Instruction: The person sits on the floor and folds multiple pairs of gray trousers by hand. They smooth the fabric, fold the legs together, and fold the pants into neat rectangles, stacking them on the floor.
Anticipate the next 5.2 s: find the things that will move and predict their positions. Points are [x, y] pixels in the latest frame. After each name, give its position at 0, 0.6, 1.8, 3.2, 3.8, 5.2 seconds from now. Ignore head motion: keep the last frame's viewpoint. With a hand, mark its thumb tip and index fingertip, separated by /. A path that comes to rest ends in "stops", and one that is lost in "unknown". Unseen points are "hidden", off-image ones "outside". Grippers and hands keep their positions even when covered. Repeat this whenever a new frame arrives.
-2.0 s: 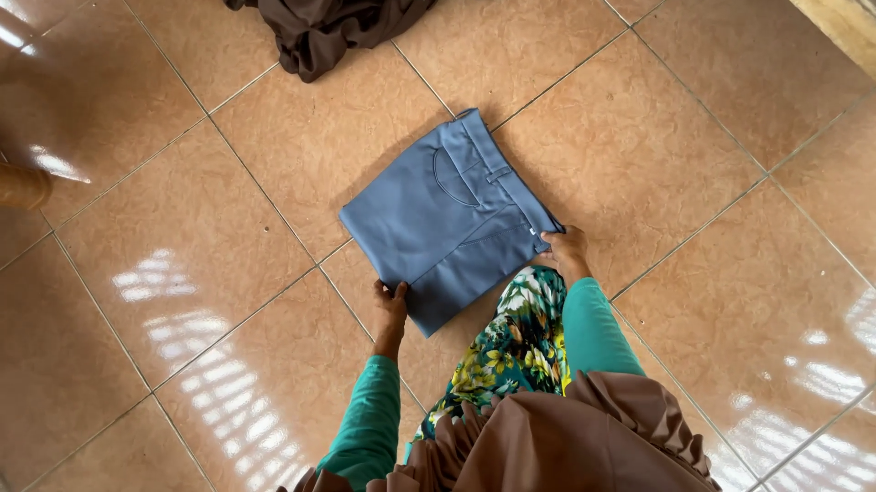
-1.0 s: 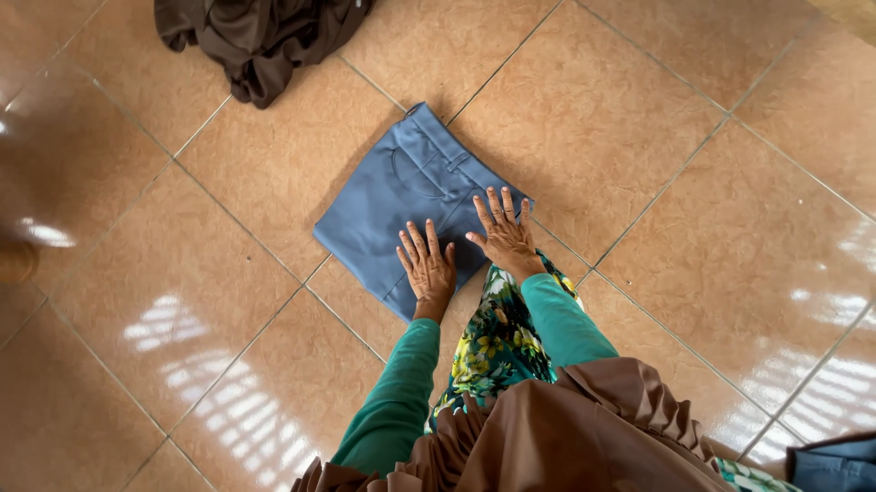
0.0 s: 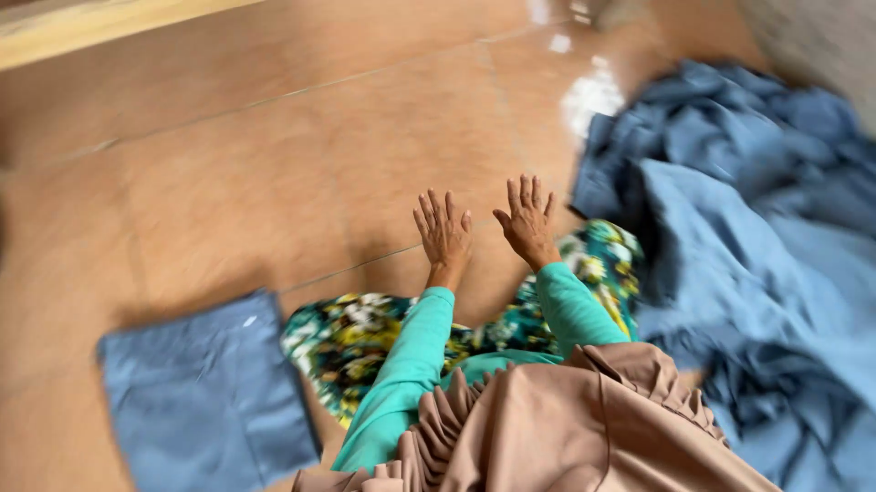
blue-gray trousers with flap pocket: [753, 267] [753, 267] [800, 263] [567, 202] [481, 195] [347, 210]
left hand: [469, 213]/[448, 194] [642, 269]/[636, 247] [604, 211]/[585, 208] [372, 205]/[327, 206] [358, 229]/[357, 269] [358, 240]/[360, 254]
right hand: [493, 212]/[510, 181] [667, 291]/[707, 267] [690, 212]/[698, 211] [483, 233]/[467, 218] [442, 238]/[428, 233] [500, 223]/[495, 216]

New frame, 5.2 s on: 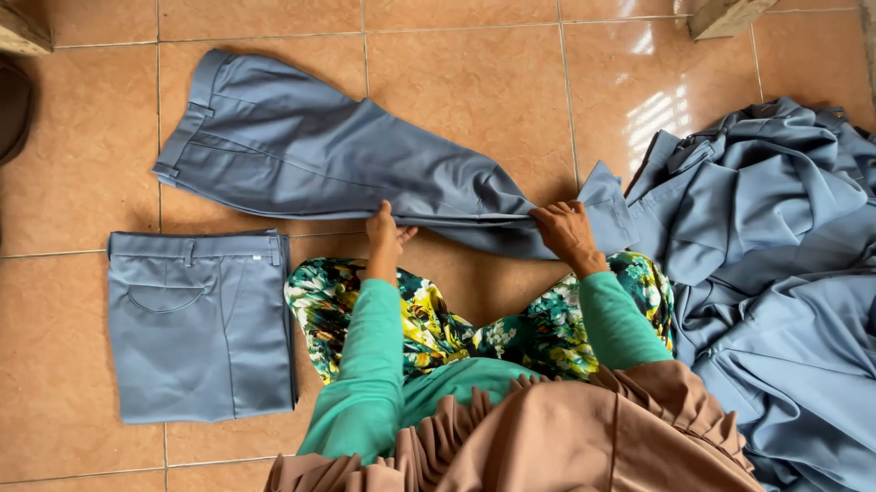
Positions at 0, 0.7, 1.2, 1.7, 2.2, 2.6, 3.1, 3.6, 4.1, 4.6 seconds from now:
blue-gray trousers with flap pocket: [383, 167] [375, 162] [376, 171] [398, 120] [374, 166] [377, 164] [377, 163] [380, 163] [457, 184] [403, 173]
left hand: [386, 200]/[384, 215] [367, 188]/[367, 205] [429, 210]/[440, 226] [316, 134]/[343, 127] [361, 219]/[331, 223] [421, 232]/[413, 212] [418, 231]/[412, 212] [443, 234]/[437, 209] [548, 240]/[547, 232] [439, 213]/[422, 197]
right hand: [537, 222]/[534, 214] [530, 221]/[521, 216] [537, 278]/[535, 249] [609, 203]/[591, 192] [569, 242]/[576, 228] [567, 234]/[584, 221] [555, 239]/[584, 233] [572, 216]/[579, 216] [617, 192]/[640, 175] [548, 211]/[557, 202]

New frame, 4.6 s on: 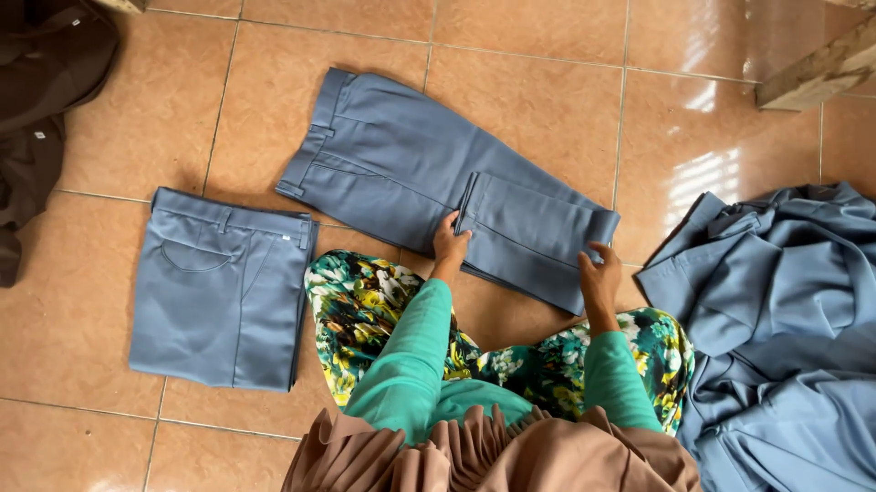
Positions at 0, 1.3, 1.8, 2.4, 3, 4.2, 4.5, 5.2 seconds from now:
blue-gray trousers with flap pocket: [445, 184] [498, 206] [504, 214] [504, 227] [494, 241] [490, 214] [483, 237] [155, 255]
left hand: [471, 229]/[457, 211] [532, 289]/[529, 301] [429, 229]/[416, 221] [427, 253]/[417, 252] [465, 255]/[449, 258] [499, 273]/[486, 280] [488, 278]/[473, 275] [189, 331]/[162, 323]
right hand: [580, 251]/[591, 243] [480, 220]/[481, 212] [507, 276]/[504, 243] [520, 293]/[524, 256] [536, 317]/[530, 266] [522, 252]/[522, 254] [553, 212]/[557, 214] [255, 163]/[273, 148]

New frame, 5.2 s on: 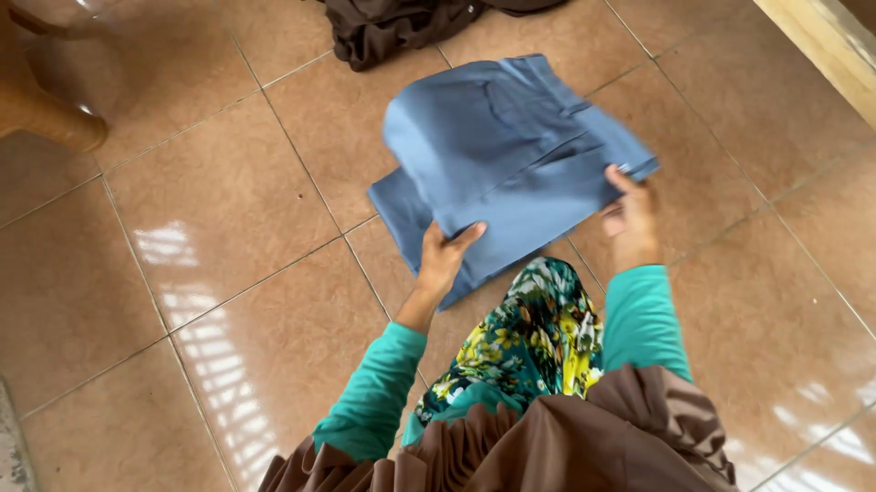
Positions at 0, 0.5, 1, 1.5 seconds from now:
blue-gray trousers with flap pocket: [509, 157] [475, 213] [472, 211] [475, 199]
left hand: [490, 224]/[472, 200] [443, 270]/[411, 254] [433, 271]/[398, 255] [507, 243]/[501, 214]
right hand: [611, 164]/[624, 163] [545, 235]/[574, 235] [540, 236]/[568, 226] [526, 238]/[541, 208]

